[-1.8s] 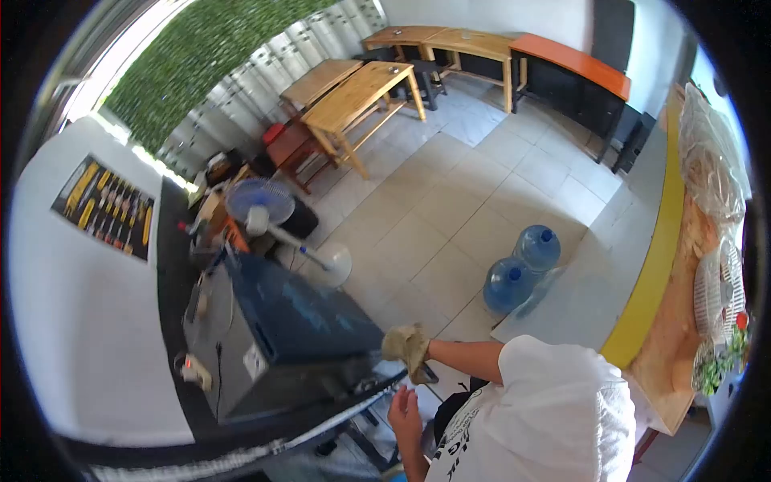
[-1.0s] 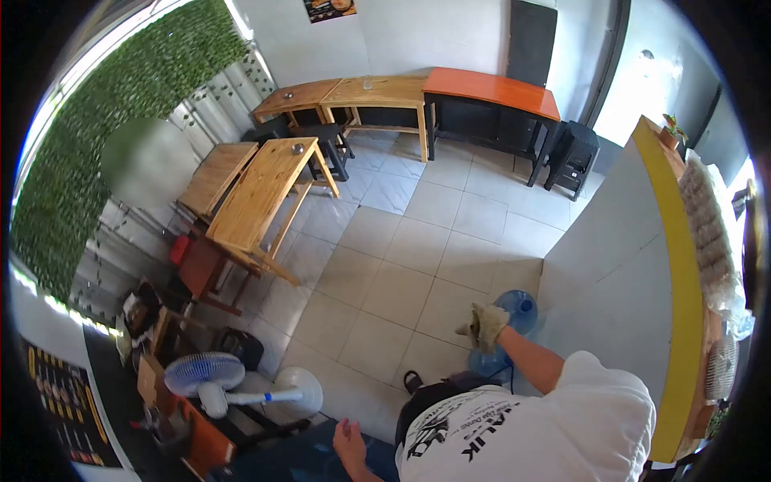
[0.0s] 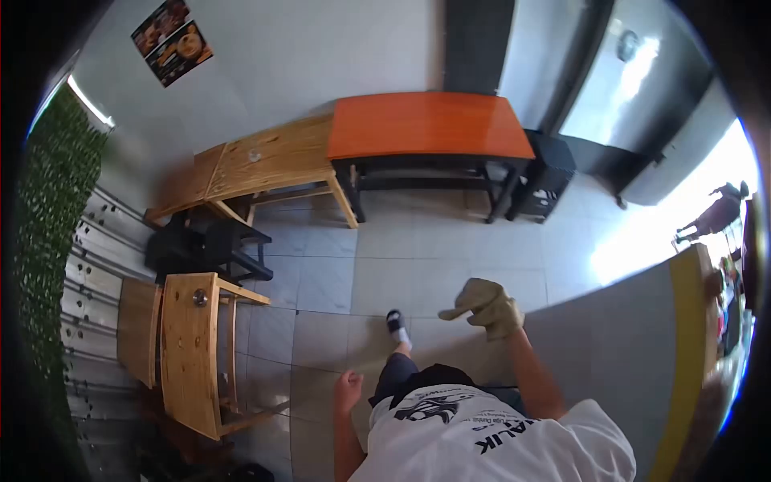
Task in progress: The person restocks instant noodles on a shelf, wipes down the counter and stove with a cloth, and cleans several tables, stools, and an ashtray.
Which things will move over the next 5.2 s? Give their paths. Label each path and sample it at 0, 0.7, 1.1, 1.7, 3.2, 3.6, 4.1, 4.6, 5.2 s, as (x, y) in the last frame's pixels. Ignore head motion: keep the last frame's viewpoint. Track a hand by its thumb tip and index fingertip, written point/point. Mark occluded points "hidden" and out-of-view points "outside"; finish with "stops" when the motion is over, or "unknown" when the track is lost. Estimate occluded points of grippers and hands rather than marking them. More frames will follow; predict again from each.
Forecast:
beige cleaning cloth: (484, 306) (526, 140) (401, 124) (494, 113) (391, 125) (519, 131) (379, 132) (468, 134) (330, 131)
left hand: (361, 377)/(353, 373) (339, 158)/(328, 164) (354, 142)/(339, 144) (357, 136)/(343, 141) (356, 134)/(341, 144) (360, 132)/(344, 141) (328, 130)/(323, 138) (259, 267)/(247, 278) (327, 152)/(315, 153)
right hand: (474, 313)/(477, 302) (520, 129)/(524, 126) (390, 131)/(389, 119) (503, 109)/(506, 109) (400, 132)/(397, 130) (515, 136)/(521, 135) (371, 147)/(371, 138) (462, 139)/(471, 142) (343, 136)/(340, 131)

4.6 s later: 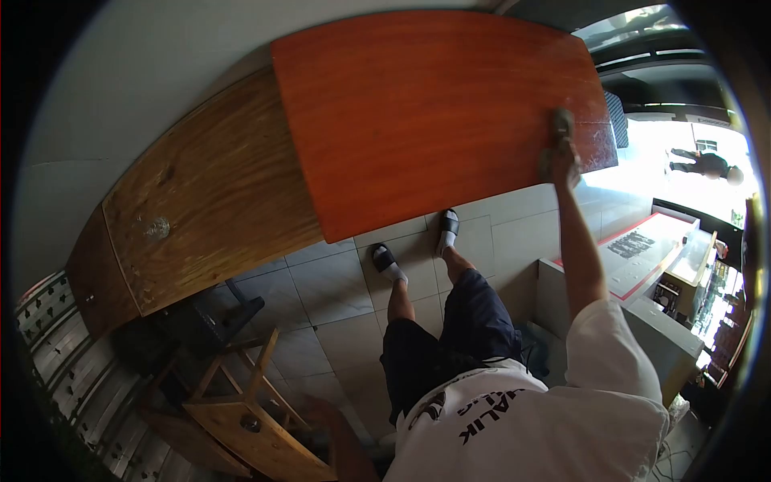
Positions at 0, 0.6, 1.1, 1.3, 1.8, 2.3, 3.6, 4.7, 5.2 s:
beige cleaning cloth: (560, 130) (297, 163) (604, 140) (587, 83) (314, 91) (505, 112) (328, 208) (447, 259) (240, 180)
clear glass mug: (157, 228) (157, 228) (157, 228) (157, 228) (157, 228) (157, 228) (254, 122) (502, 97) (502, 97)
left hand: (302, 392)/(295, 403) (322, 230)/(289, 232) (339, 188)/(306, 194) (338, 188)/(304, 194) (322, 198)/(297, 198) (163, 233)/(140, 262) (277, 116)/(238, 99) (513, 105)/(473, 58) (181, 283)/(172, 282)
right hand: (555, 143)/(561, 143) (334, 167)/(321, 153) (604, 137)/(608, 141) (582, 77)/(585, 80) (318, 120)/(304, 109) (522, 107)/(521, 99) (341, 236)/(341, 227) (470, 249)/(442, 240) (237, 188)/(239, 169)

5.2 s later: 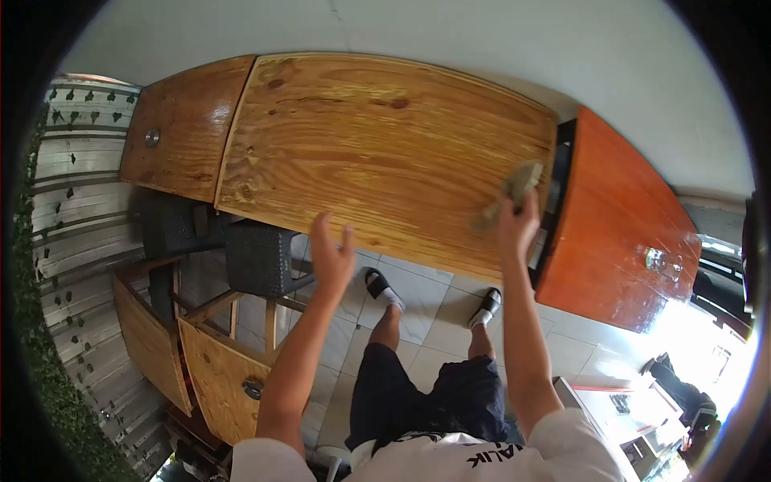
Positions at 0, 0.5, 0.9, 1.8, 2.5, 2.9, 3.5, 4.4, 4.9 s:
beige cleaning cloth: (513, 193) (322, 177) (484, 98) (297, 107) (337, 103) (314, 210) (392, 128) (288, 224) (532, 119)
left hand: (349, 226)/(331, 214) (222, 217)/(239, 219) (221, 210)/(239, 210) (220, 210)/(236, 206) (221, 211)/(239, 211) (221, 207)/(240, 208) (228, 207)/(239, 219) (223, 204)/(240, 208) (219, 208)/(240, 207)
right hand: (507, 198)/(517, 183) (335, 182)/(329, 170) (465, 93)/(473, 96) (314, 114)/(306, 98) (350, 91)/(338, 78) (318, 224)/(308, 213) (383, 144)/(392, 131) (272, 237)/(270, 232) (513, 110)/(514, 121)

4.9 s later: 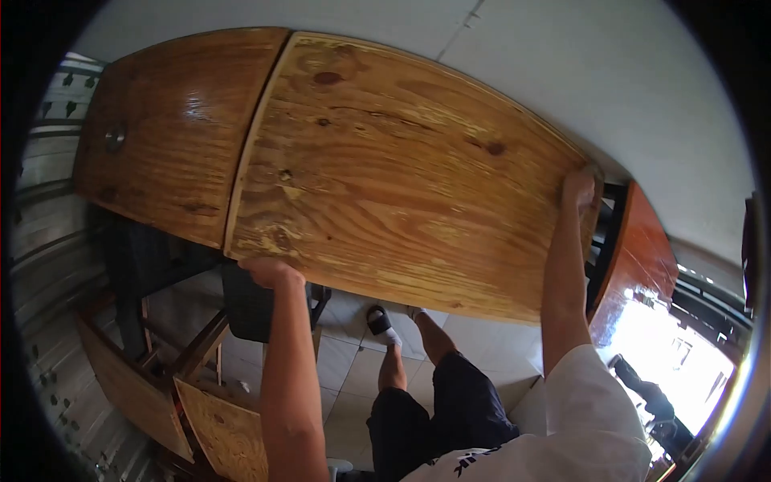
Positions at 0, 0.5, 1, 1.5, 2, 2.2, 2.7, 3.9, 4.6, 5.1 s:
beige cleaning cloth: (593, 181) (292, 137) (464, 110) (378, 288) (536, 239) (535, 240) (533, 241) (235, 195) (141, 108) (166, 44)
round glass ashtray: (114, 139) (114, 139) (114, 139) (114, 139) (114, 139) (114, 139) (114, 139) (114, 139) (82, 195) (80, 270)
black woven plastic stool: (257, 301) (257, 301) (257, 301) (257, 301) (257, 301) (273, 298) (384, 284) (424, 295) stops
left hand: (238, 262)/(261, 252) (238, 262)/(254, 245) (241, 263)/(255, 248) (242, 261)/(257, 252) (227, 291)/(215, 304) (247, 306)/(236, 302) (359, 296)/(340, 280) (130, 189)/(113, 188) (84, 195)/(70, 185) (81, 268)/(69, 264)
right hand: (578, 168)/(574, 176) (269, 162)/(262, 147) (469, 104)/(469, 109) (372, 309)/(358, 296) (530, 248)/(543, 240) (528, 251)/(542, 243) (528, 254)/(539, 244) (225, 214)/(220, 193) (131, 117)/(133, 114) (162, 45)/(171, 46)

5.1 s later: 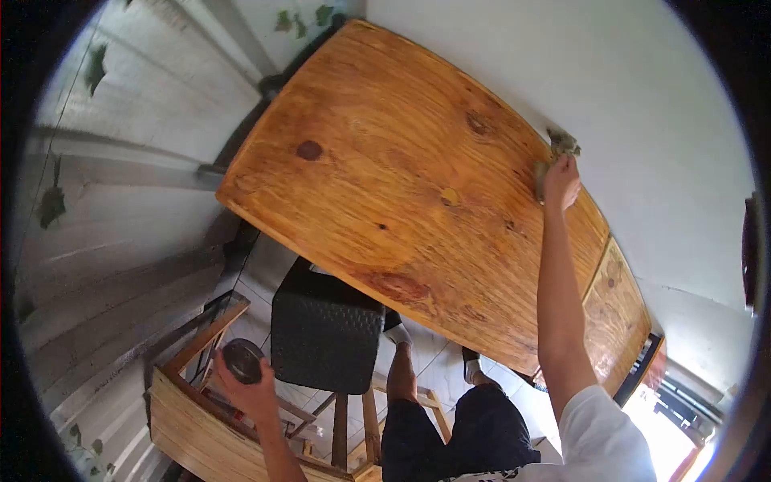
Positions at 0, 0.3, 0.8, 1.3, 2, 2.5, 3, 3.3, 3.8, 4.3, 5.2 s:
beige cleaning cloth: (558, 154) (328, 146) (397, 49) (393, 304) (502, 283) (439, 419) (497, 402) (546, 342) (530, 303) (498, 319) (576, 374)
round glass ashtray: (243, 360) (260, 371) (262, 361) (224, 304) (405, 211) stops
left hand: (260, 364)/(219, 351) (277, 373)/(237, 360) (281, 365)/(239, 349) (247, 304)/(199, 282) (422, 228)/(420, 182) (451, 285)/(437, 254) (477, 392)/(476, 376) (509, 365)/(505, 349) (385, 351)/(380, 341) (408, 327)/(394, 310) (537, 374)/(527, 370)
right hand: (559, 155)/(556, 159) (296, 171)/(301, 170) (361, 50)/(374, 52) (424, 310)/(411, 287) (513, 298)/(514, 284) (438, 415)/(438, 396) (510, 427)/(510, 419) (603, 324)/(608, 309) (558, 287)/(560, 279) (486, 343)/(483, 325) (569, 389)/(574, 384)

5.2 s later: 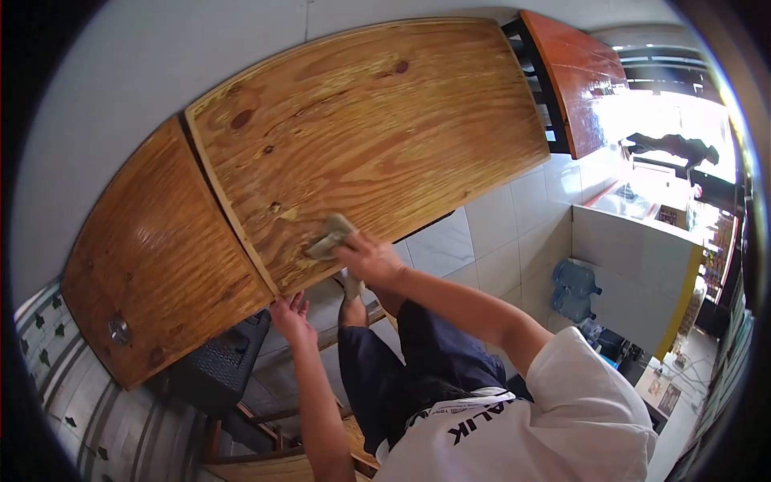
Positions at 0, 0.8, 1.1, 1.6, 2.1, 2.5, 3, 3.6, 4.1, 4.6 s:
beige cleaning cloth: (331, 236) (398, 303) (593, 250) (680, 228) (661, 187) (642, 139) (623, 96) (627, 113) stops
left hand: (275, 294)/(281, 289) (296, 309)/(301, 303) (421, 297)/(413, 300) (532, 192)/(525, 196) (644, 152)/(637, 152) (651, 132)/(650, 133) (626, 106)/(618, 105) (617, 97)/(611, 100) (620, 101)/(611, 102) (615, 100)/(606, 105)
right hand: (351, 257)/(342, 249) (402, 291)/(399, 285) (599, 253)/(591, 252) (686, 229)/(686, 213) (666, 185)/(664, 178) (649, 134)/(643, 132) (623, 104)/(622, 96) (626, 104)/(620, 107) (630, 101)/(622, 104) (626, 105)/(618, 110)

